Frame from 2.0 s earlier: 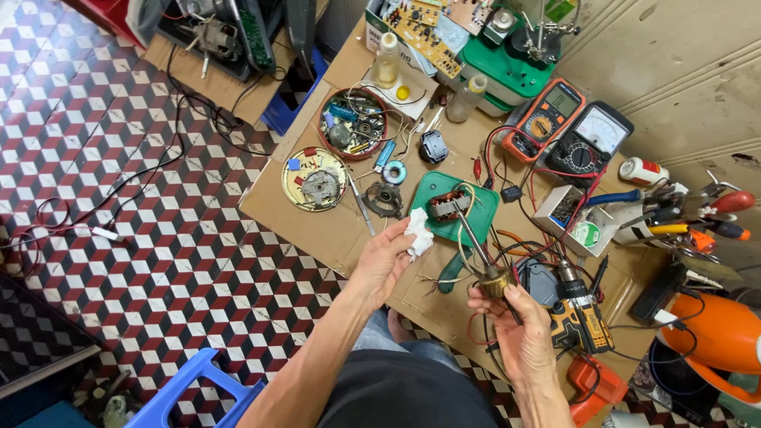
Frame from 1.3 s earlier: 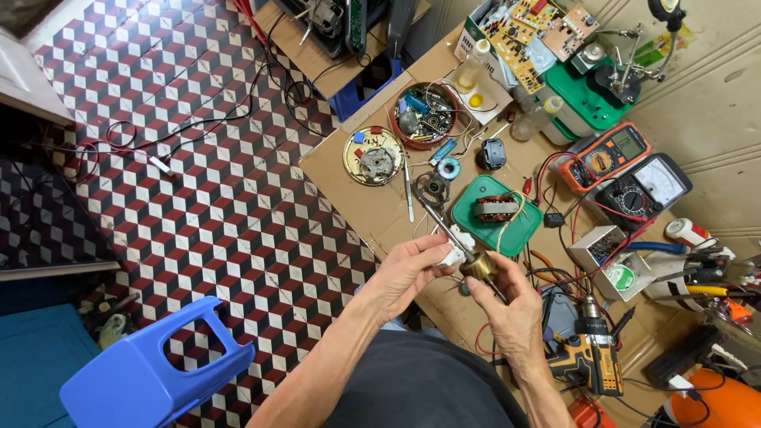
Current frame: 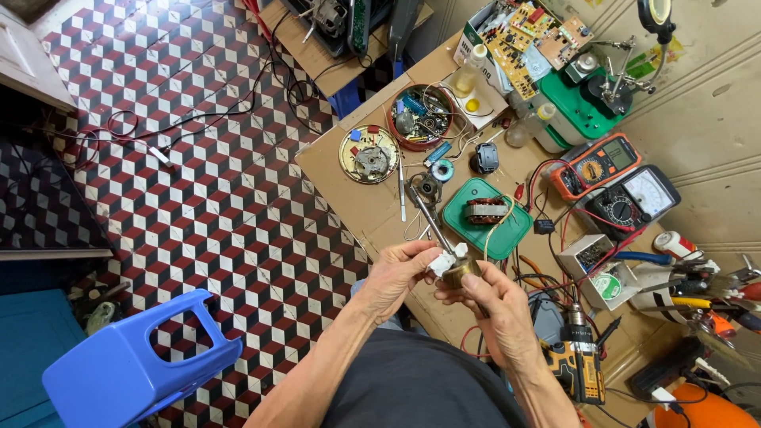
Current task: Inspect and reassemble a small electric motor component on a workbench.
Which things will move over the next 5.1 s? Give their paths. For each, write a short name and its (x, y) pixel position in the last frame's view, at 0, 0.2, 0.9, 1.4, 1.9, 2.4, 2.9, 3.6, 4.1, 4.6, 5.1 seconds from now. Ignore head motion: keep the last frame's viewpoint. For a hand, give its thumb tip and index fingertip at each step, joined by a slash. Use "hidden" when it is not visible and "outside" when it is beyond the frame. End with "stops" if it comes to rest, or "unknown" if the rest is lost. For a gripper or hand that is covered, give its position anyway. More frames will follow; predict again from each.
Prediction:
brass-coloured motor rotor with shaft: (460, 272) (459, 270) (472, 252) (467, 215) (464, 212) (457, 212) (456, 219) (456, 212) stops
crumpled white tissue: (444, 262) (423, 247) (418, 236) (407, 201) (399, 197) (396, 194) (399, 195) (398, 195) (399, 191) (400, 190) (404, 195)
left hand: (433, 252)/(445, 251) (413, 238)/(423, 234) (434, 213)/(447, 216) (427, 176)/(443, 185) (425, 181)/(441, 183) (420, 172)/(435, 180) (424, 171)/(428, 186) (419, 169)/(417, 182) (419, 164)/(416, 179) (417, 158)/(415, 179) (420, 161)/(419, 185)
right hand: (468, 277)/(453, 266) (466, 277)/(455, 262) (461, 274)/(478, 242) (455, 235)/(484, 197) (456, 228)/(477, 194) (441, 234)/(476, 198) (443, 238)/(482, 214) (473, 244)/(483, 232) (478, 243)/(484, 232) (478, 242)/(481, 233) (475, 236)/(497, 213)

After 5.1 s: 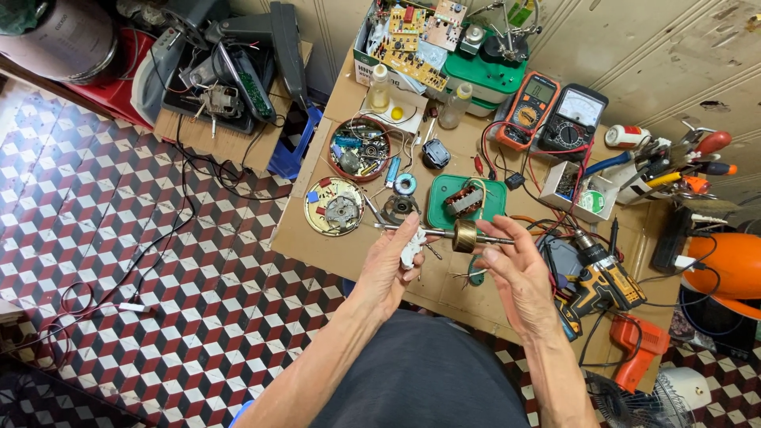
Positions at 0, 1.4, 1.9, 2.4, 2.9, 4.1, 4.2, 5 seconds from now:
brass-coloured motor rotor with shaft: (464, 235) (470, 230) (463, 239) (425, 231) (429, 235) (439, 236) (439, 236) (444, 229)
crumpled white tissue: (411, 250) (418, 256) (409, 242) (391, 244) (385, 247) (395, 240) (395, 240) (402, 237)
left hand: (409, 215)/(417, 232) (421, 226)/(429, 235) (415, 209)/(413, 221) (398, 218)/(408, 210) (397, 220)/(408, 213) (399, 201)/(417, 224) (397, 203)/(417, 223) (411, 212)/(422, 212)
right hand: (490, 252)/(492, 219) (481, 241)/(485, 212) (477, 257)/(471, 220) (442, 234)/(417, 221) (453, 221)/(417, 226) (462, 223)/(424, 230) stops

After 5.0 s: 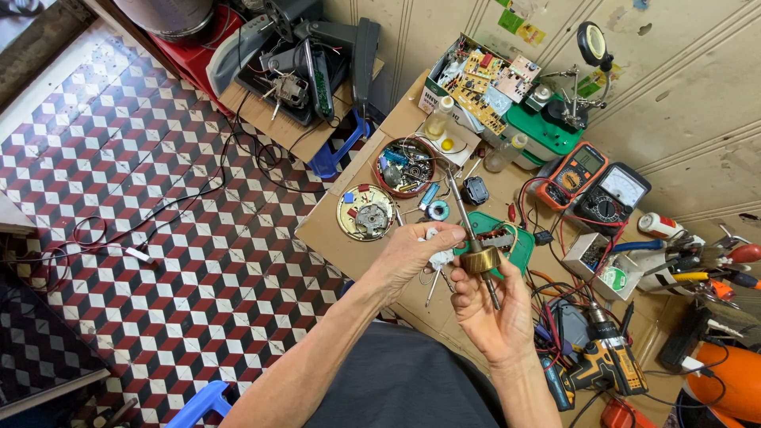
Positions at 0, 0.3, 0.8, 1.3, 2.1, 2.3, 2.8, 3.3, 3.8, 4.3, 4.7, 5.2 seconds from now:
brass-coloured motor rotor with shaft: (480, 259) (482, 259) (469, 260) (471, 260) (461, 261) (443, 269) (406, 241) (377, 232) (377, 232) hidden hidden hidden
crumpled white tissue: (440, 254) (440, 256) (434, 253) (431, 262) (351, 267) (346, 282) (346, 295) (348, 255) (266, 322) (179, 390) (155, 409) outside
left hand: (458, 233)/(464, 237) (459, 233)/(466, 237) (449, 224)/(453, 245) (453, 241)/(462, 240) (348, 252)/(349, 252) (342, 268)/(346, 271) (343, 288)/(349, 291) (334, 252)/(342, 249) (274, 336)/(276, 329) (181, 394)/(182, 381) (148, 420)/(157, 416) outside/(103, 427)
right hand: (503, 257)/(464, 256) (503, 256)/(465, 258) (494, 253)/(458, 249) (479, 265)/(475, 251) (452, 268)/(468, 251) (433, 273)/(450, 261) (395, 243)/(411, 243) (373, 241)/(366, 239) (278, 321)/(271, 324) (191, 386)/(182, 382) (145, 409)/(117, 400) (70, 427)/outside

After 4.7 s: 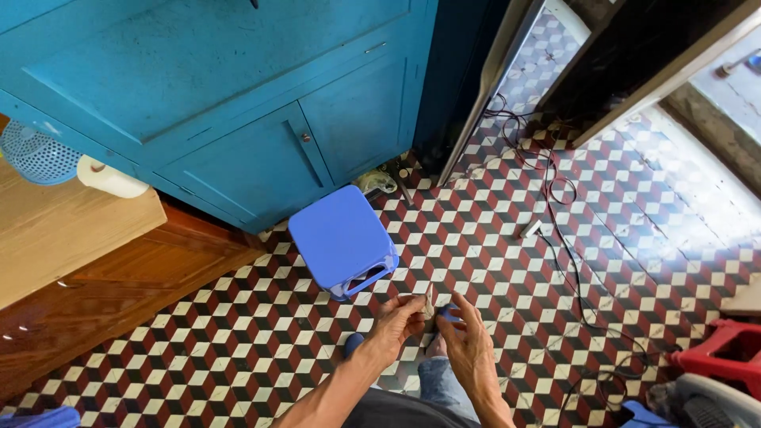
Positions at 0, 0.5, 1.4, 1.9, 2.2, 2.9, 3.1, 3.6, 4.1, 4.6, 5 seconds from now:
silver motor rotor with shaft: hidden hidden hidden hidden hidden hidden hidden hidden (408, 191) (411, 208) (454, 242)
crumpled white tissue: (428, 303) (427, 261) (350, 196) (338, 185) (346, 187) hidden hidden hidden hidden hidden (418, 243)
black tray of hand tools: (383, 181) (383, 181) (383, 181) (346, 143) (362, 151) (369, 189) (379, 206) stops
yellowish plastic bag: (376, 182) (376, 182) (376, 182) (376, 182) (376, 182) (383, 227) (380, 233) (390, 240) (383, 249) stops
left hand: (423, 299)/(420, 300) (427, 265)/(429, 263) (347, 196)/(351, 196) (338, 188)/(337, 183) (344, 188)/(345, 186) (354, 185)/(356, 183) (364, 223)/(362, 196) (374, 231)/(370, 203) (376, 205)/(383, 205) (406, 191)/(409, 200) (433, 217)/(435, 228)
right hand: (442, 318)/(455, 292) (447, 258)/(447, 236) (370, 200)/(370, 187) (368, 169)/(376, 148) (383, 181)/(383, 172) (372, 244)/(374, 253) (403, 216)/(400, 224) (414, 206)/(422, 205) (402, 196)/(425, 180) (405, 220)/(433, 180) (448, 275)/(481, 253)

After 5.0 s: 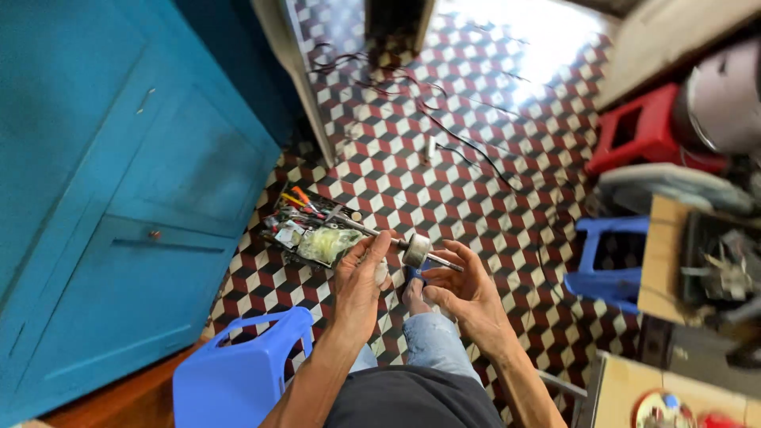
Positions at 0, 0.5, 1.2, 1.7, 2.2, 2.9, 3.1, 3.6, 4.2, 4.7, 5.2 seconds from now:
silver motor rotor with shaft: (416, 251) (555, 405) outside outside outside outside outside outside outside outside outside
crumpled white tissue: (382, 273) (503, 388) outside outside outside outside outside outside outside outside outside
left hand: (382, 239)/(389, 245) (538, 366)/(531, 366) outside outside outside outside outside outside outside outside outside
right hand: (430, 291)/(445, 243) outside/(573, 409) outside outside outside outside outside outside outside outside outside

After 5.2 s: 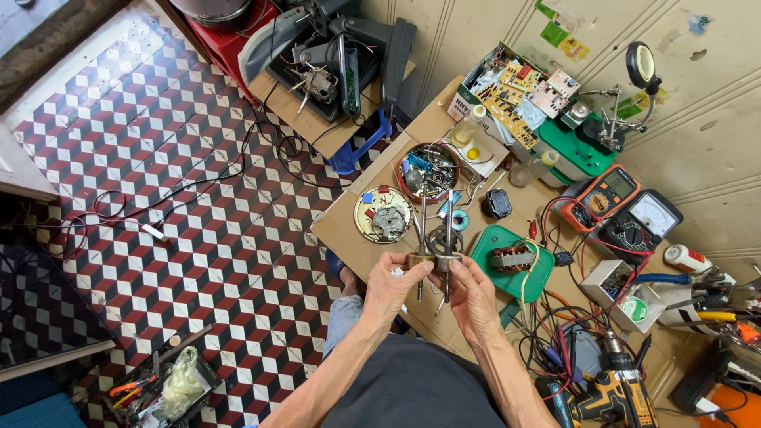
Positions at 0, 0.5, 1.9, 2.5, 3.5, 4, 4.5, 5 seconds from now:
brass-coloured motor rotor with shaft: (420, 262) (423, 260) (420, 254) (423, 255) (431, 255) (436, 256) stops
silver motor rotor with shaft: (447, 262) (449, 262) (485, 258) (449, 256) (457, 258) (461, 259) stops
crumpled white tissue: (398, 273) (400, 270) (404, 283) (393, 298) (399, 303) (403, 304) stops
left hand: (428, 266)/(410, 262) (431, 264)/(413, 260) (422, 255)/(416, 257) (419, 255)/(420, 254) (430, 256)/(426, 255) (436, 257)/(431, 254) stops
right hand: (456, 264)/(452, 257) (458, 262)/(452, 257) (501, 256)/(477, 253) (461, 256)/(450, 250) (471, 258)/(457, 253) (476, 259)/(463, 254) stops

